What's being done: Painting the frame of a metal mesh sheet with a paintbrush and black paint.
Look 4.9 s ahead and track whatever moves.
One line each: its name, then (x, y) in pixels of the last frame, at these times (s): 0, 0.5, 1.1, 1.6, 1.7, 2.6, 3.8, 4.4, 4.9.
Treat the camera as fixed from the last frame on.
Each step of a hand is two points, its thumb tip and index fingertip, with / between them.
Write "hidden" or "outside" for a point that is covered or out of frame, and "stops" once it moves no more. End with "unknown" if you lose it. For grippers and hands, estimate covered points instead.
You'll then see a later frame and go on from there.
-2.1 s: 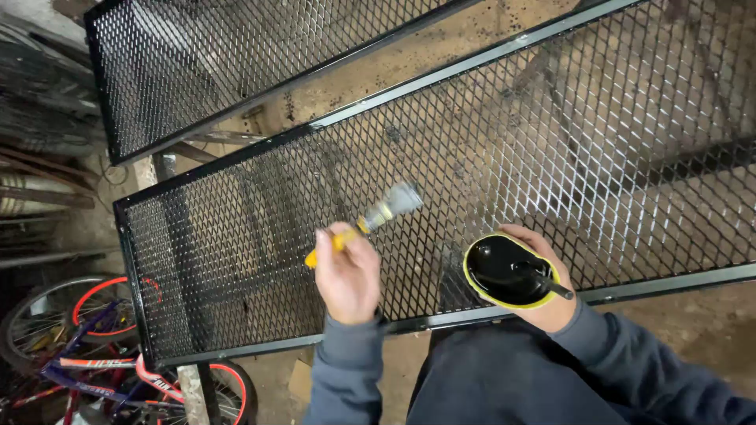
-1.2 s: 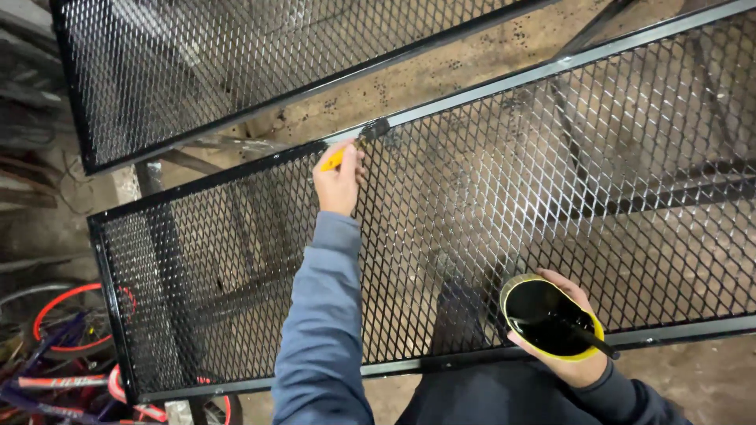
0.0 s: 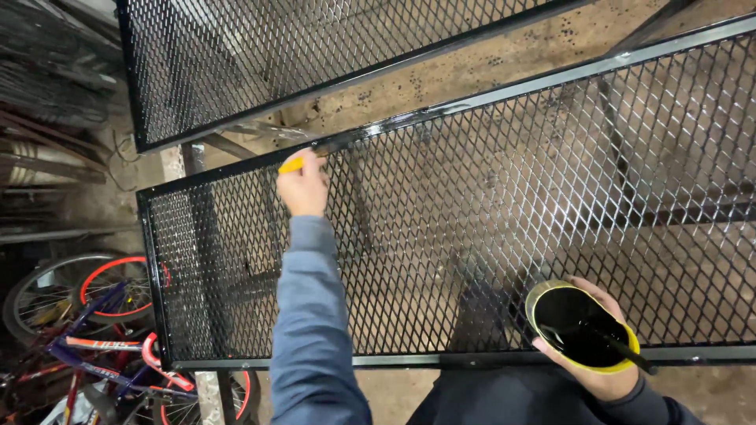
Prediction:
paintbrush with yellow handle: (307, 158) (425, 133) (354, 147) (297, 169) (300, 171) (257, 175) (538, 346) (565, 337) (514, 319)
yellow paint cup with stir stick: (580, 326) (586, 328) (587, 325) (589, 321) (587, 322) (592, 322) (565, 307) (563, 312) (568, 308)
left hand: (308, 153)/(309, 149) (435, 141)/(426, 127) (350, 155)/(350, 147) (302, 166)/(300, 158) (304, 168)/(295, 163) (255, 170)/(259, 167) (539, 349)/(545, 330) (565, 343)/(570, 322) (521, 344)/(519, 313)
right hand: (540, 347)/(574, 289) (542, 344)/(575, 292) (546, 346)/(579, 279) (549, 345)/(581, 278) (548, 345)/(579, 280) (550, 344)/(582, 278) (542, 327)/(574, 263) stops

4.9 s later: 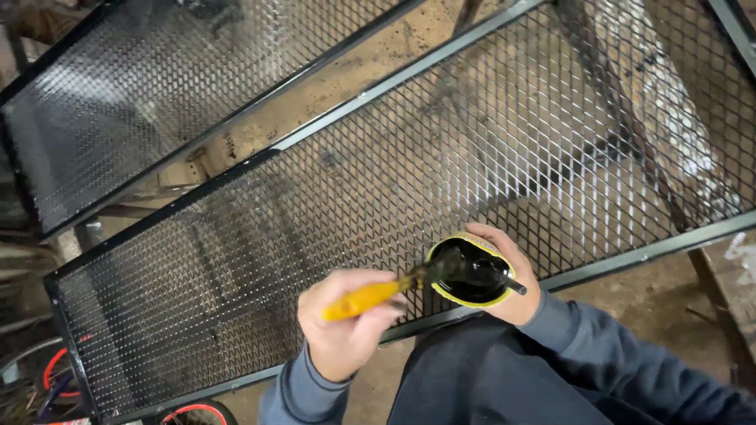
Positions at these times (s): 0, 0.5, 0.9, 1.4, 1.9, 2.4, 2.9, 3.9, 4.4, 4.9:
paintbrush with yellow handle: (396, 287) (298, 199) (277, 169) (274, 164) (312, 153) (252, 173) (335, 122) (283, 162) (214, 206) (316, 146)
yellow paint cup with stir stick: (469, 270) (480, 266) (491, 269) (493, 269) (498, 269) (495, 268) (505, 268) (502, 268) (501, 266) (508, 267)
left hand: (409, 308)/(395, 280) (265, 209)/(288, 198) (272, 171)/(274, 163) (269, 167)/(270, 160) (321, 152)/(310, 146) (255, 172)/(258, 168) (341, 124)/(338, 117) (284, 158)/(289, 152) (215, 200)/(207, 199) (317, 145)/(319, 139)
right hand: (454, 291)/(465, 230) (456, 297)/(470, 229) (463, 296)/(481, 238) (465, 296)/(482, 239) (471, 296)/(483, 244) (468, 295)/(484, 240) (476, 294)/(495, 238) stops

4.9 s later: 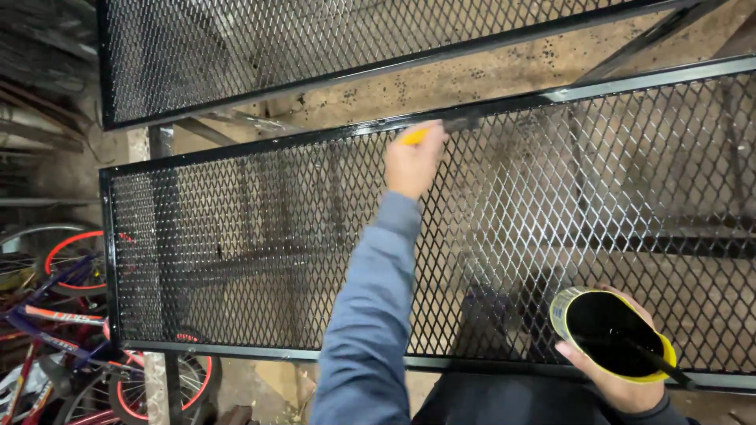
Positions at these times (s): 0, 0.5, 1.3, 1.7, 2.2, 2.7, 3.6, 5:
paintbrush with yellow handle: (435, 130) (276, 160) (538, 359) (606, 368) (613, 359) (592, 346) (415, 136) (397, 125)
yellow paint cup with stir stick: (611, 334) (600, 332) (596, 321) (590, 322) (591, 325) (592, 325) (598, 331) (598, 332)
left hand: (437, 129)/(438, 123) (277, 155)/(271, 153) (512, 359)/(520, 332) (602, 381)/(612, 356) (611, 375)/(623, 345) (590, 362)/(598, 332) (409, 135)/(414, 129) (399, 122)/(404, 115)
right hand: (562, 349)/(598, 299) (555, 348)/(594, 295) (562, 336)/(610, 281) (566, 340)/(611, 281) (565, 344)/(613, 282) (567, 342)/(613, 280) (551, 343)/(597, 293) (552, 346)/(601, 296)

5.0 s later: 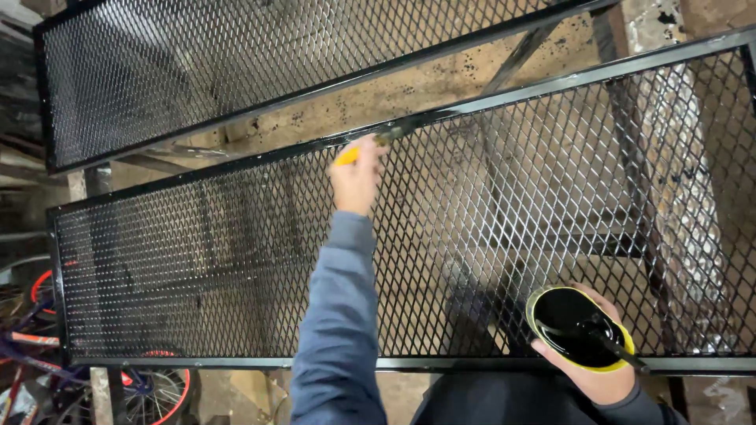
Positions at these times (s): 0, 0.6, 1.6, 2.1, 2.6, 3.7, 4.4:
paintbrush with yellow handle: (367, 146) (360, 153) (326, 160) (434, 127) (309, 158) (600, 361) (584, 353)
left hand: (369, 143)/(373, 136) (370, 154)/(359, 146) (325, 155)/(322, 151) (436, 127)/(436, 121) (307, 157)/(306, 150) (601, 376)/(610, 351) (581, 372)/(590, 342)
right hand: (539, 347)/(578, 294) (539, 348)/(575, 295) (542, 351)/(584, 293) (545, 349)/(586, 299) (542, 339)/(590, 290) (558, 339)/(598, 281) (555, 341)/(595, 279)

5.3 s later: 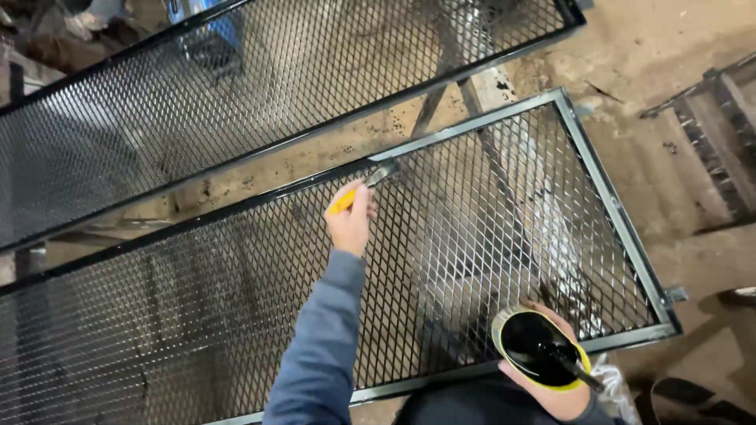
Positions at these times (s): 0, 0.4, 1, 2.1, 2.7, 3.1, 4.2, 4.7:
paintbrush with yellow handle: (361, 189) (334, 184) (341, 181) (313, 181) (394, 136) (307, 193) (519, 344) (444, 297)
yellow paint cup with stir stick: (539, 348) (534, 348) (528, 356) (522, 362) (528, 362) (513, 338) (509, 329) (516, 325)
left hand: (362, 190)/(362, 180) (335, 185)/(334, 180) (345, 183)/(336, 181) (317, 177)/(312, 175) (395, 137)/(393, 136) (302, 197)/(304, 186) (516, 368)/(529, 336) (417, 273)/(424, 282)
right hand: (502, 368)/(533, 312) (497, 369)/(532, 311) (490, 372)/(530, 314) (493, 374)/(524, 320) (498, 377)/(533, 322) (491, 361)/(527, 303) (500, 349)/(530, 294) (503, 346)/(533, 290)

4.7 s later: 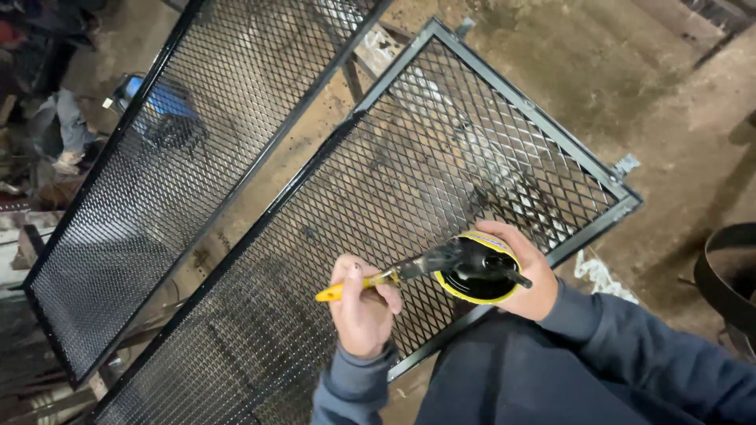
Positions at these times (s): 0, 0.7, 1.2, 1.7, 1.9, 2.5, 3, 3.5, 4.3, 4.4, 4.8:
paintbrush with yellow handle: (387, 276) (331, 133) (336, 133) (340, 118) (341, 91) (324, 142) (341, 127) (331, 131) (352, 92) (355, 85) (268, 211)
yellow paint cup with stir stick: (476, 267) (511, 291) (517, 288) (520, 290) (522, 292) (517, 295) (517, 297) (522, 300) (525, 302) (526, 303) (523, 293)
left hand: (350, 269)/(365, 272) (336, 134)/(332, 130) (335, 137)/(329, 132) (340, 119)/(330, 122) (347, 95)/(341, 87) (324, 147)/(319, 137) (342, 131)/(335, 133) (337, 129)/(332, 125) (364, 95)/(355, 95) (361, 87)/(354, 78) (271, 212)/(267, 207)
right hand: (472, 292)/(478, 227) (494, 311)/(509, 246) (500, 309)/(511, 243) (504, 307)/(515, 245) (506, 306)/(516, 247) (502, 307)/(512, 248) (502, 315)/(513, 253) (507, 310)/(518, 253) (517, 298)/(518, 256) (517, 298)/(519, 257) (505, 312)/(516, 247)

